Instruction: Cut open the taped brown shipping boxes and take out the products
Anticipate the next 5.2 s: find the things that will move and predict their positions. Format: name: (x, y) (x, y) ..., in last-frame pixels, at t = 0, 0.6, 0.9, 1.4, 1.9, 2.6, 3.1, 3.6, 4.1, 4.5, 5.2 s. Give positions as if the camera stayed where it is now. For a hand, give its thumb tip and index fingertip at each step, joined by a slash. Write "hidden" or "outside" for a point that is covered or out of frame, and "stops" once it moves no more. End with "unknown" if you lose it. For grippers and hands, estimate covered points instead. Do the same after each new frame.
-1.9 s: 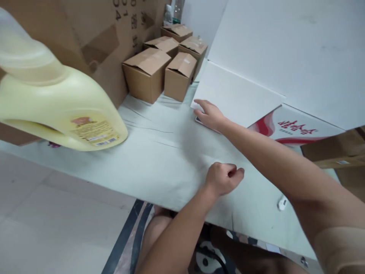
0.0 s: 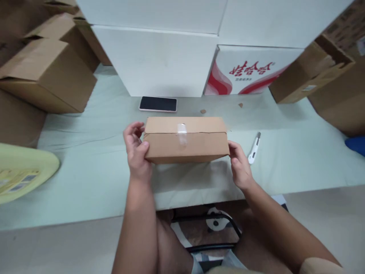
white utility knife: (254, 148) (254, 146) (271, 137) (308, 159) (293, 181) (279, 178) (294, 175) (290, 181) (281, 176) (276, 176) (275, 179)
plain brown box with short tape strip: (186, 139) (201, 147) (209, 152) (210, 159) (209, 155) stops
left hand: (148, 143)/(139, 127) (188, 155)/(179, 138) (191, 160)/(182, 145) (193, 163)/(182, 149) (192, 168)/(181, 153) stops
right hand: (231, 157)/(220, 144) (251, 154)/(249, 141) (269, 147)/(266, 133) (305, 166)/(293, 161) (262, 176)/(249, 170) (248, 173)/(241, 171) (260, 166)/(257, 169) (259, 176)/(256, 178) (253, 171)/(252, 175) (247, 171)/(245, 173) (247, 172)/(245, 175)

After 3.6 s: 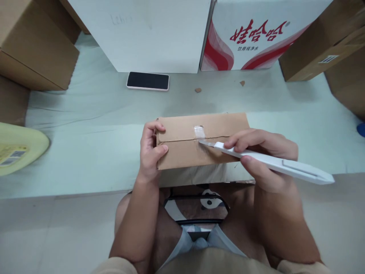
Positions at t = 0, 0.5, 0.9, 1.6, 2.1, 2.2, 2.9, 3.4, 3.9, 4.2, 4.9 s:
white utility knife: (269, 161) (261, 156) (256, 156) (255, 160) (269, 133) (254, 128) hidden hidden hidden hidden hidden
plain brown box with short tape strip: (201, 141) (201, 140) (200, 140) (201, 141) (203, 141) (204, 141) (206, 142) (208, 137) (200, 146) (200, 154) (197, 147)
left hand: (168, 147)/(160, 133) (169, 147)/(161, 133) (168, 148)/(162, 133) (168, 148)/(162, 133) (169, 147)/(156, 122) (171, 147)/(156, 121) (172, 147)/(158, 121) (142, 134)/(147, 146) (139, 150)/(168, 142) (149, 163)/(169, 153) (145, 165)/(158, 157)
right hand: (236, 156)/(233, 158) (232, 150)/(229, 155) (225, 151)/(223, 154) (226, 152)/(223, 155) (259, 124)/(258, 123) (247, 128)/(246, 124) (269, 132)/(257, 130) (277, 126)/(264, 128) (259, 148)/(244, 159) (264, 153)/(218, 159) (262, 152)/(258, 160)

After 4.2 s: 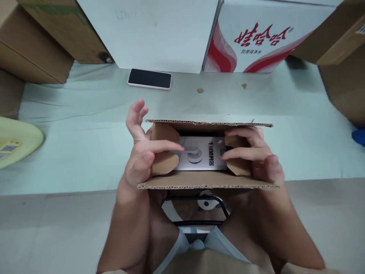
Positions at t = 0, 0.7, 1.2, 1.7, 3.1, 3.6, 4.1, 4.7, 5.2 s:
plain brown box with short tape strip: (205, 155) (211, 145) (213, 143) (209, 144) (191, 138) (101, 118) (93, 100) stops
white and teal lint remover box: (201, 153) (201, 153) (201, 153) (193, 155) hidden (265, 133) (240, 155) (241, 87) outside
left hand: (152, 162)/(170, 153) (148, 164)/(160, 156) (149, 169)/(158, 158) (145, 173)/(157, 157) (122, 158)/(131, 153) outside/(14, 164) (163, 149)/(170, 145) (225, 120)/(220, 89) outside
right hand: (269, 156)/(221, 161) (266, 155)/(260, 162) (231, 153)/(232, 148) (213, 148)/(225, 151) unknown

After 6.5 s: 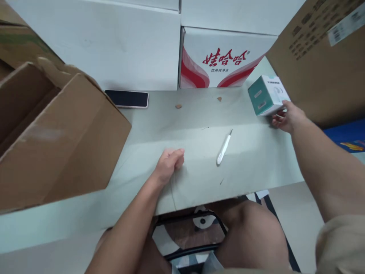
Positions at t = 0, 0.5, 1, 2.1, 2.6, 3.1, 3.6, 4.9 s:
plain brown box with short tape strip: (60, 137) (60, 137) (60, 137) (301, 120) (286, 94) (277, 78) (271, 67) (271, 67)
white and teal lint remover box: (268, 96) (250, 76) (250, 76) (250, 76) (250, 76) (250, 76) hidden hidden
taped brown box with green print: (23, 46) (23, 46) (23, 46) (23, 46) (23, 46) (23, 46) (23, 46) (22, 64)
left hand: (186, 149)/(170, 164) (178, 146)/(163, 165) (169, 158)/(160, 178) (183, 169)/(179, 184) (186, 160)/(175, 173) (187, 155)/(174, 165) (185, 156)/(172, 167) (102, 159)/(89, 179)
right hand: (279, 99)/(280, 105) (269, 88)/(260, 89) (192, 86)/(190, 83) (336, 164)/(334, 152) unknown

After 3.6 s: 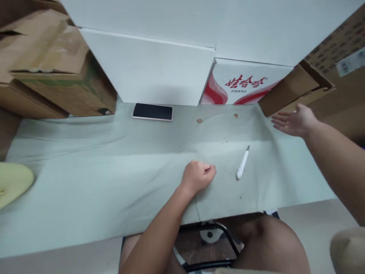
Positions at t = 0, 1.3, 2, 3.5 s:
white utility knife: (243, 163) (243, 163) (243, 163) (263, 156)
taped brown box with green print: (71, 76) (49, 84) (64, 109) (231, 173)
left hand: (212, 168)/(201, 177) (151, 167)/(139, 184) (43, 180)/(67, 202) (174, 165)/(173, 145)
right hand: (297, 107)/(279, 111) (57, 85)/(66, 85) (97, 108)/(108, 108) (271, 162)/(265, 156)

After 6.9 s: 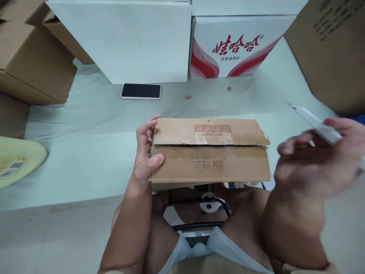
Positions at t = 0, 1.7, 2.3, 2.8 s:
white utility knife: (322, 129) (241, 153) hidden hidden
taped brown box with green print: (209, 151) (188, 132) (191, 160) (194, 163)
left hand: (164, 162)/(154, 125) (134, 140)/(130, 132) (124, 147)/(145, 146) (157, 165)/(170, 146)
right hand: (350, 136)/(323, 131) (248, 131)/(237, 126) (256, 173)/(263, 194) (257, 170)/(259, 188)

